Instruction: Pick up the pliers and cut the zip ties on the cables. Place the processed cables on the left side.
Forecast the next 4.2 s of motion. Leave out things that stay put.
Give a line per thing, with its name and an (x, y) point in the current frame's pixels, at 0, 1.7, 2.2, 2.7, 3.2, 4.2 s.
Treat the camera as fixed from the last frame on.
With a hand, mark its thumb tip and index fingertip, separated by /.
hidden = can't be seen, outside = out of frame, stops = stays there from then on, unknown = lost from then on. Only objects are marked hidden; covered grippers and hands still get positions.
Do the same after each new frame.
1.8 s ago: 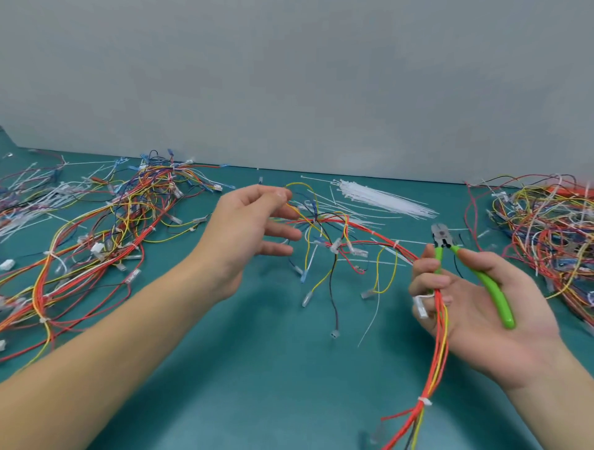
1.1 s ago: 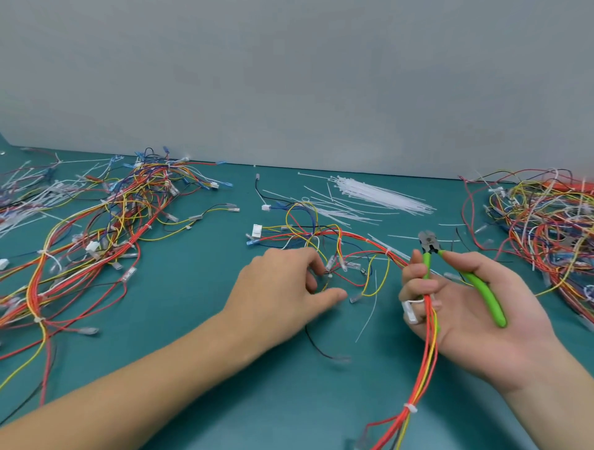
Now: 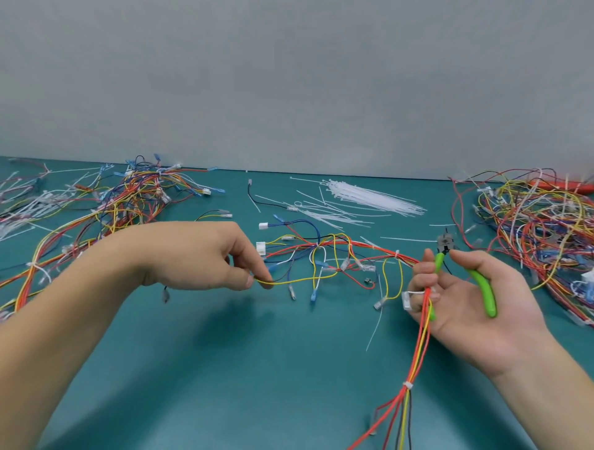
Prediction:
green-handled cutting pliers: (451, 260) (366, 283) (365, 284) (363, 281) (328, 297) (311, 290)
red and yellow zip-tied cable bundle: (408, 262) (127, 242) (126, 235) (126, 232) (117, 268) (117, 268)
thin wire harness with white connector: hidden hidden hidden hidden (469, 185) (499, 221)
left hand: (264, 277)/(280, 281) (157, 84)/(186, 107) unknown
right hand: (444, 254)/(424, 253) (353, 310)/(335, 292) (335, 333)/(330, 302) (350, 304)/(335, 298) (319, 310)/(322, 287) (360, 317)/(340, 287)

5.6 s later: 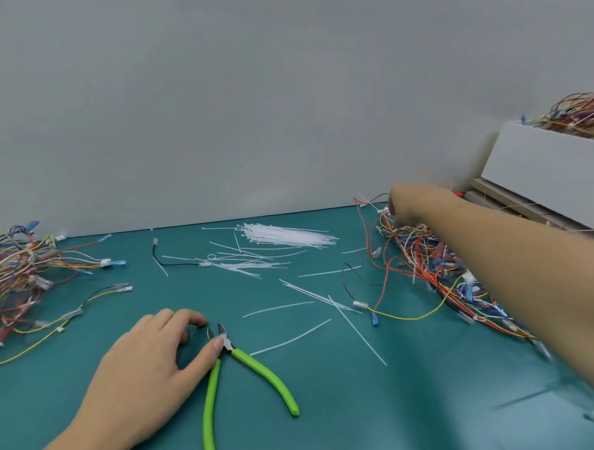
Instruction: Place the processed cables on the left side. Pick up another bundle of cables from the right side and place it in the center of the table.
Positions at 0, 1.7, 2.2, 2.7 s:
thin wire harness with white connector: (390, 251) (394, 243) (389, 240) (384, 236)
left hand: (220, 342)/(206, 332) (208, 340)/(203, 326) unknown
right hand: (397, 224)/(398, 214) (404, 173)/(404, 176) unknown

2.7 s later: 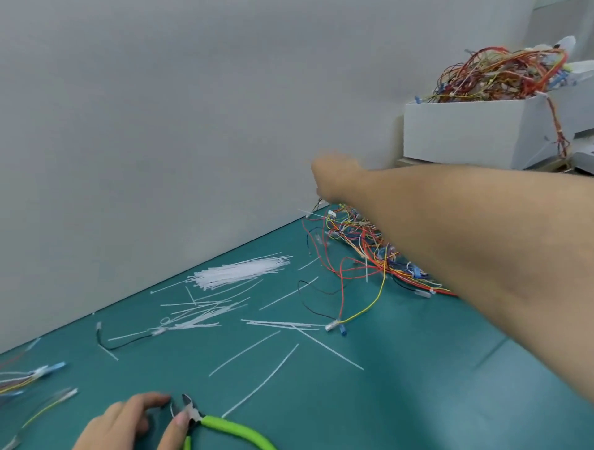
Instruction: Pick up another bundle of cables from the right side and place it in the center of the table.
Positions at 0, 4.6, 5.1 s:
thin wire harness with white connector: (329, 241) (179, 271) (184, 282)
right hand: (327, 184)/(325, 181) (393, 113)/(410, 138) (401, 120)/(404, 142)

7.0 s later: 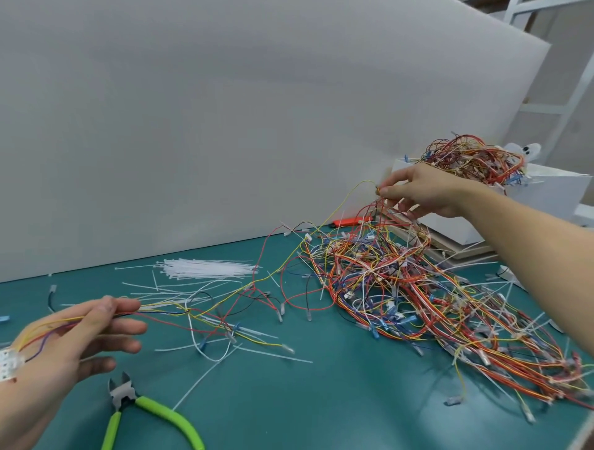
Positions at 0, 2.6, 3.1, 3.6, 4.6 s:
thin wire harness with white connector: (195, 314) (19, 269) (27, 253) (34, 239) (110, 262)
left hand: (91, 299)/(130, 299) outside unknown
right hand: (381, 194)/(379, 196) (271, 212)/(267, 216) (334, 216)/(330, 214) (354, 191)/(361, 202) unknown

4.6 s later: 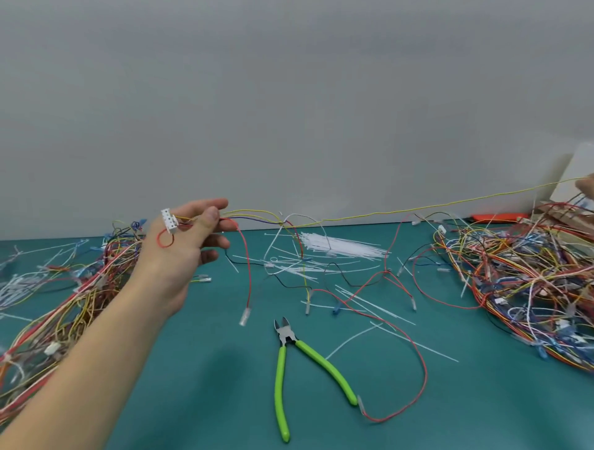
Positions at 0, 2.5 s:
thin wire harness with white connector: (288, 225) (212, 276)
left hand: (213, 208)/(227, 204) (182, 173)/(188, 161)

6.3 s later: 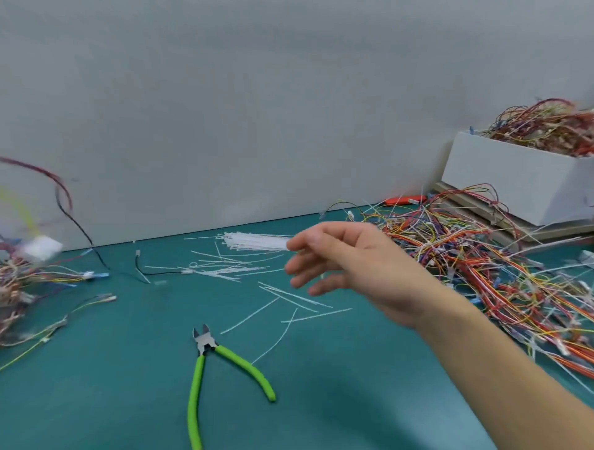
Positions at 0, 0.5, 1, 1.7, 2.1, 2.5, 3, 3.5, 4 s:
red and orange cable bundle with long zip ties: hidden hidden hidden (436, 270) (436, 287) (415, 281) (395, 280) (390, 259) (283, 145)

